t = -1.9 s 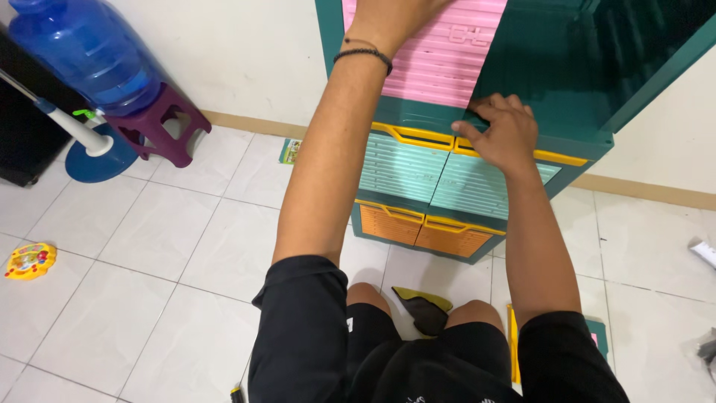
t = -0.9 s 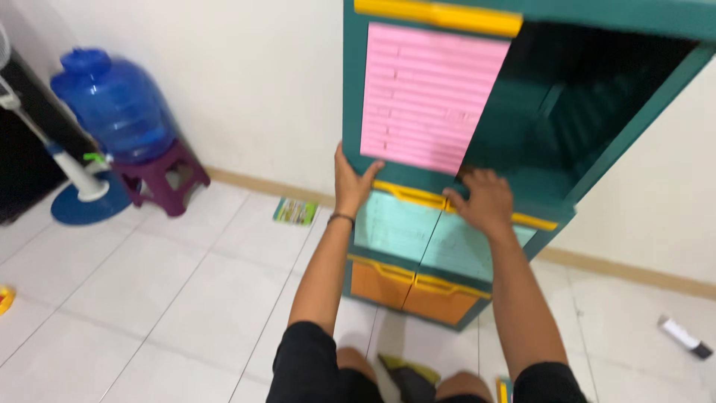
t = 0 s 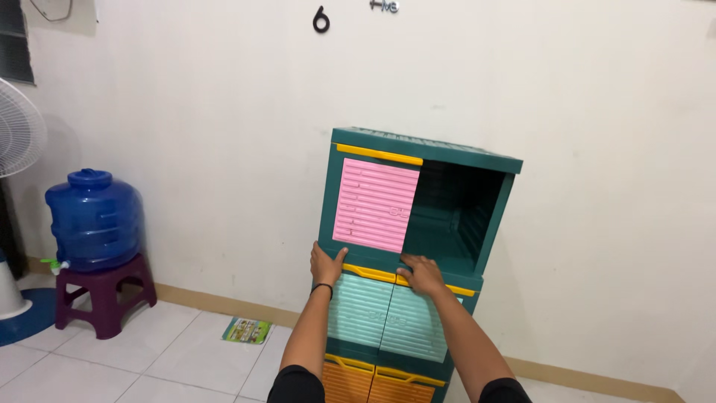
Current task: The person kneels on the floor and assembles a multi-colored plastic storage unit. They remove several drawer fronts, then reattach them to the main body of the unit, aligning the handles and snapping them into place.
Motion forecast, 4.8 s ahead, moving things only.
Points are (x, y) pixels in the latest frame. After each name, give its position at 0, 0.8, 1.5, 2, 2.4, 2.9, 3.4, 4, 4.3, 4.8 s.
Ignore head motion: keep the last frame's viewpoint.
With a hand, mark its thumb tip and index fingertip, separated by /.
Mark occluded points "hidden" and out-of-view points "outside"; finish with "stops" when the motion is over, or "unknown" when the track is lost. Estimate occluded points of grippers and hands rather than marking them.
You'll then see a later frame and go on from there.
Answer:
green plastic storage cabinet: (401, 272) (401, 272) (401, 272) (401, 272) (401, 272) (407, 271) (403, 276) (404, 284) stops
left hand: (347, 250)/(313, 241) (343, 271)/(312, 255) (338, 276)/(318, 259) (340, 275)/(321, 258) (340, 276)/(322, 260) (346, 278)/(326, 266) (347, 276)/(327, 264) (347, 279)/(328, 266) (349, 280)/(328, 267) (347, 277)/(325, 261)
right hand: (394, 268)/(398, 254) (412, 289)/(416, 271) (412, 296)/(419, 276) (406, 307)/(422, 280) (421, 307)/(431, 283) (483, 289)/(503, 285) (491, 295)/(508, 289) (495, 299)/(509, 292) (503, 301)/(515, 293) (494, 306)/(512, 294)

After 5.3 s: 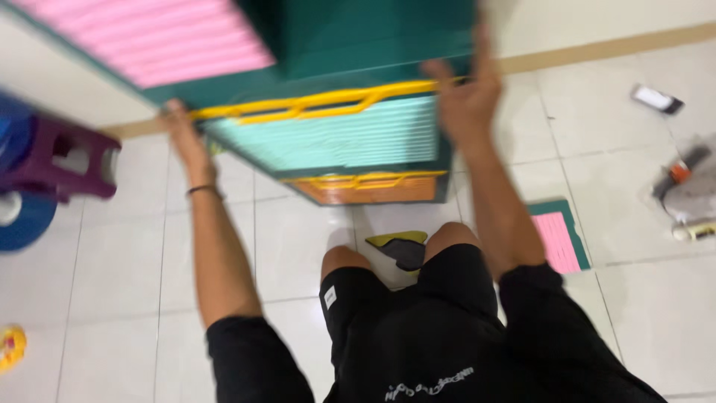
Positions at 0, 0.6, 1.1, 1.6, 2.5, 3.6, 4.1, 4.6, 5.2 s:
green plastic storage cabinet: (324, 95) (376, 36) (347, 70) (321, 89) (346, 78) (334, 78) stops
pink door panel with yellow handle: (550, 240) (550, 240) (550, 240) (550, 240) (550, 240) (560, 218) (519, 190) (439, 97) outside
left hand: (172, 111)/(164, 110) (377, 77)/(319, 26) (275, 82)/(259, 107) (298, 72)/(281, 97) (496, 23)/(460, 45) (422, 190)/(419, 169) (478, 272)/(472, 204) (396, 167)/(384, 134) (387, 49)/outside
right hand: (434, 65)/(476, 22) (352, 89)/(405, 28) (454, 150)/(460, 141) (422, 191)/(426, 187) (534, 258)/(553, 288) (545, 220)/(554, 235) (568, 184)/(544, 195) (541, 30)/outside outside

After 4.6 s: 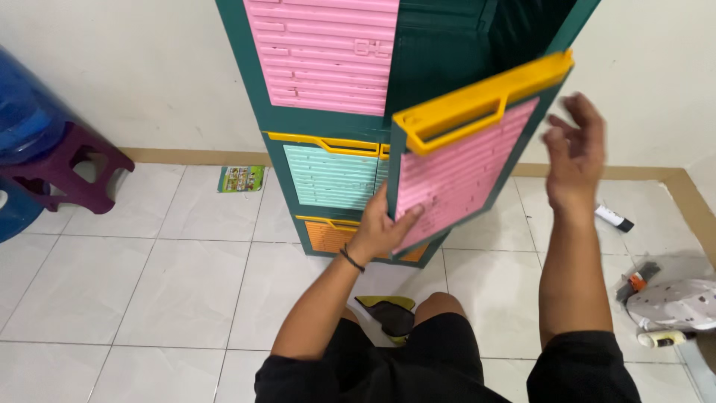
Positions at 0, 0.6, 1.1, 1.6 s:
pink door panel with yellow handle: (464, 162) (494, 85) (490, 70) (465, 76)
left hand: (421, 209)/(416, 181) (435, 116)/(417, 77) (429, 92)/(414, 46) (412, 78)/(397, 32)
right hand: (549, 128)/(575, 97) (570, 59)/(606, 29) (581, 43)/(627, 8) (507, 151)/(526, 121)

